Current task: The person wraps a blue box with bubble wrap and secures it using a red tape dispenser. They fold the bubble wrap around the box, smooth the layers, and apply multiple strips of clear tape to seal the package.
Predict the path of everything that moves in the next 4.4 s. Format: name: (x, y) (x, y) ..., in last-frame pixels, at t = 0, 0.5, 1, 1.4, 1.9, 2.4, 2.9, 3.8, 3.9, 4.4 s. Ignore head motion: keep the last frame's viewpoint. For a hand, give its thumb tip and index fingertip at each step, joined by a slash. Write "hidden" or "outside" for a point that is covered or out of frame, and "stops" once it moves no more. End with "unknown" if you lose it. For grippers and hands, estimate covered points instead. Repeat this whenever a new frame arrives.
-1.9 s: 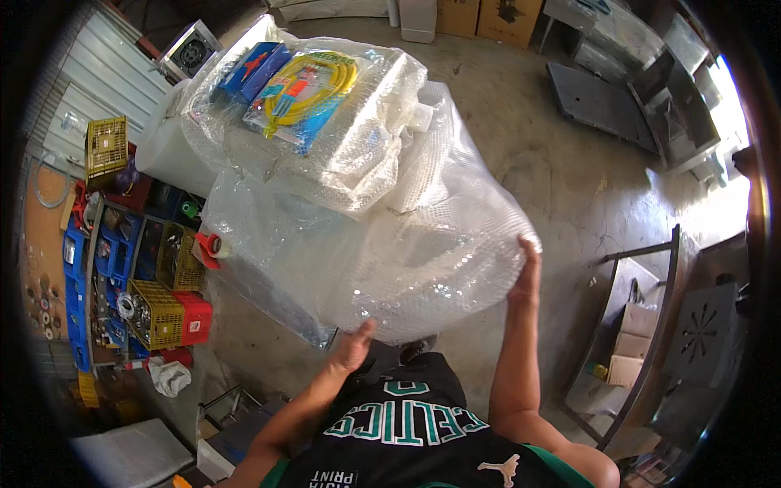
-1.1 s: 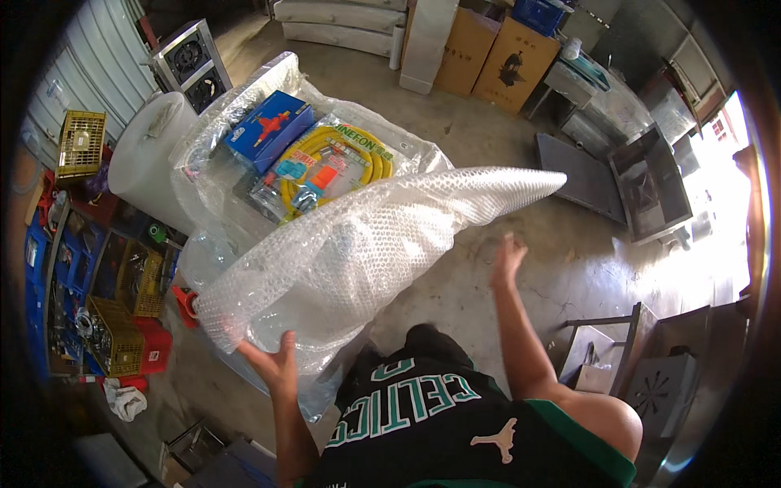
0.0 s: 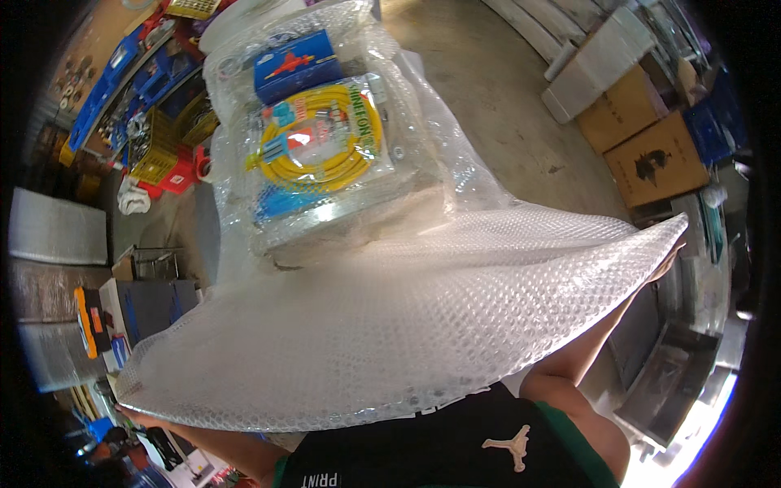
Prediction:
large bubble wrap sheet: (378, 323) (281, 152) (323, 165) (330, 177) (325, 155) (331, 175) (340, 169) (324, 173) stops
left hand: (120, 391)/(114, 384) (74, 243)/(78, 240) (166, 165)/(168, 176) (182, 156)/(174, 150) (218, 129)/(204, 137) (241, 123)/(232, 132) (236, 102)/(225, 95) (206, 153)/(206, 148) (209, 177)/(206, 171) (207, 174)/(202, 171)
right hand: (674, 235)/(681, 223) (604, 29)/(598, 44) (533, 47)/(542, 58) (470, 43)/(468, 32) (391, 23)/(411, 34) (390, 40)/(401, 38) (297, 116)/(307, 80) (311, 120)/(317, 84) (314, 124)/(319, 88) (305, 129)/(314, 91)

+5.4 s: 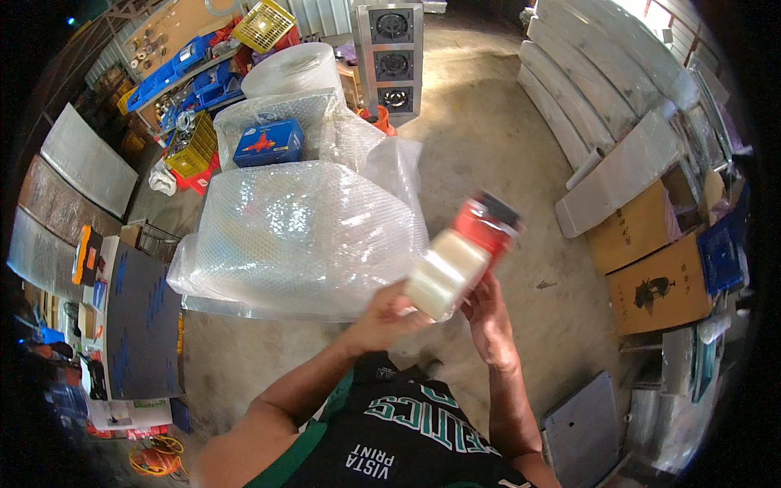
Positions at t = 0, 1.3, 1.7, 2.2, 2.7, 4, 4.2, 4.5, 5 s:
red tape dispenser with clear tape: (467, 254) (455, 139) (421, 89) (368, 98) (369, 109) (327, 82) (332, 74) (298, 78) (279, 58)
left hand: (425, 321)/(436, 292) (456, 138)/(442, 124) (345, 185)/(341, 191) (306, 240)/(305, 252) (305, 217)/(285, 242) (314, 181)/(293, 201) (315, 181)/(293, 200) (335, 162)/(309, 189) (384, 124)/(380, 118)
right hand: (487, 317)/(478, 261) (467, 159)/(449, 125) (436, 98)/(409, 74) (382, 96)/(349, 84) (380, 107)/(347, 97) (338, 59)/(315, 76) (332, 63)/(319, 73) (309, 71)/(292, 76) (287, 57)/(278, 49)

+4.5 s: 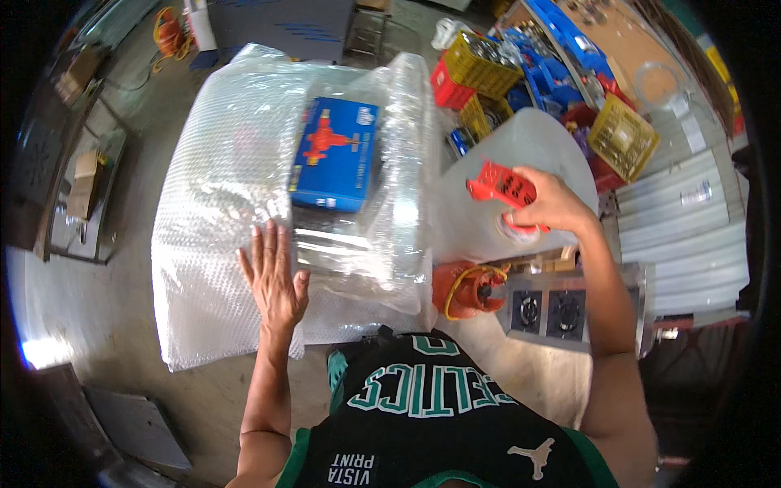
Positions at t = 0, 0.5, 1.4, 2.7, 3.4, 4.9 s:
large bubble wrap sheet: (256, 207) (256, 207) (333, 249) (368, 206) (259, 245) (312, 245)
red tape dispenser with clear tape: (508, 195) (572, 162) (570, 183) (570, 183) (570, 183) hidden
left hand: (300, 268)/(274, 224) (412, 335)/(419, 332) (419, 340)/(431, 324) (478, 339)/(475, 302) (253, 428)/(232, 412) outside
right hand: (512, 217)/(513, 184) (571, 174)/(584, 158) (453, 310)/(452, 317) (369, 144)/(349, 96) (491, 122)/(467, 131) (429, 36)/(417, 50)

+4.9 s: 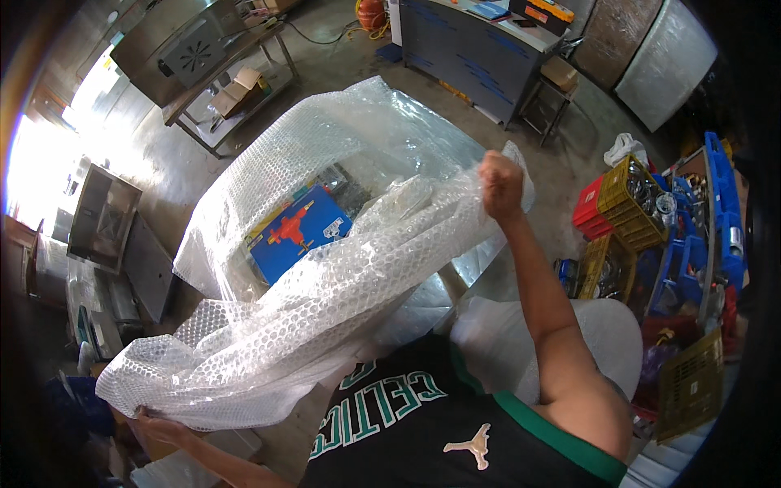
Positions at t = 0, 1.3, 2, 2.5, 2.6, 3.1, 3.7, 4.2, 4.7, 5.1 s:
large bubble wrap sheet: (323, 281) (259, 229) (300, 237) (317, 219) (315, 218) (308, 224) (328, 203) (354, 229) (269, 234) (312, 218)
left hand: (144, 411)/(133, 402) (199, 275)/(176, 279) (245, 227)/(231, 230) (312, 162)/(306, 166) (310, 162)/(305, 166) (314, 181)/(301, 186) (280, 226)/(261, 221) (311, 378)/(275, 333) (154, 283)/(130, 293) (237, 243)/(227, 261)
right hand: (494, 163)/(489, 171) (332, 165)/(373, 131) (331, 186)/(355, 173) (335, 169)/(324, 141) (338, 166)/(321, 135) (342, 161)/(339, 164) (319, 107)/(334, 88) (496, 114)/(504, 118) (420, 52)/(449, 72) (399, 86)/(428, 98)

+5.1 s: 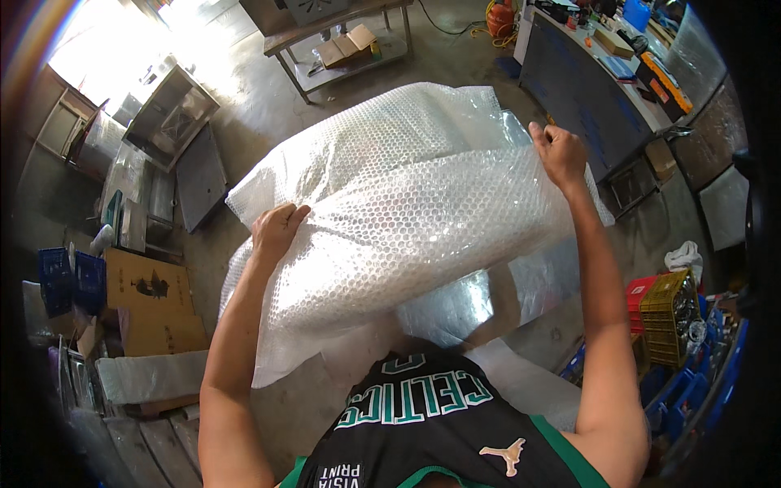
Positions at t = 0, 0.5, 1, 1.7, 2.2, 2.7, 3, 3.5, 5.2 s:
large bubble wrap sheet: (397, 220) (392, 220) (415, 216) (411, 213) (405, 208) (409, 207) (412, 200) (411, 210) (388, 229)
left hand: (307, 210)/(290, 222) (302, 187)/(295, 191) (414, 175)/(415, 158) (428, 162)/(415, 162) (430, 156)/(428, 156) (439, 142)/(412, 151) (435, 144)/(412, 149) (434, 169)/(412, 174) (397, 253)/(460, 229)
right hand: (531, 125)/(551, 148) (455, 179)/(482, 176) (454, 172)/(482, 175) (446, 164)/(469, 161) (454, 153)/(455, 149) (476, 140)/(488, 144) (511, 121)/(515, 125) (491, 144)/(510, 146) (526, 392)/(621, 389)

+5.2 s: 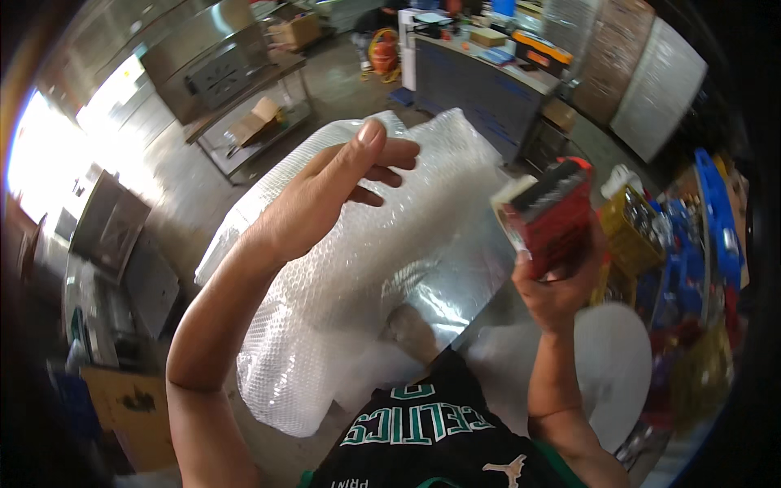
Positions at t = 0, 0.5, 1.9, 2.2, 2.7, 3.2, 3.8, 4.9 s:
large bubble wrap sheet: (354, 250) (354, 250) (354, 250) (354, 250) (354, 250) (354, 250) (346, 221) (353, 224)
red tape dispenser with clear tape: (548, 220) (414, 83) (430, 133) (422, 96) (374, 138) (379, 132) (378, 114) (437, 159)
left hand: (381, 135)/(409, 150) (377, 35)/(379, 42) (387, 92)/(384, 102) (302, 33)/(297, 35) (331, 141)/(322, 134) (347, 161)/(341, 135) (344, 140)/(332, 139) (365, 167)/(355, 179)
right hand: (523, 270)/(590, 216) (420, 114)/(447, 52) (406, 172)/(459, 102) (409, 140)/(443, 77) (374, 166)/(389, 125) (374, 155)/(396, 116) (372, 140)/(397, 101) (451, 184)/(441, 140)

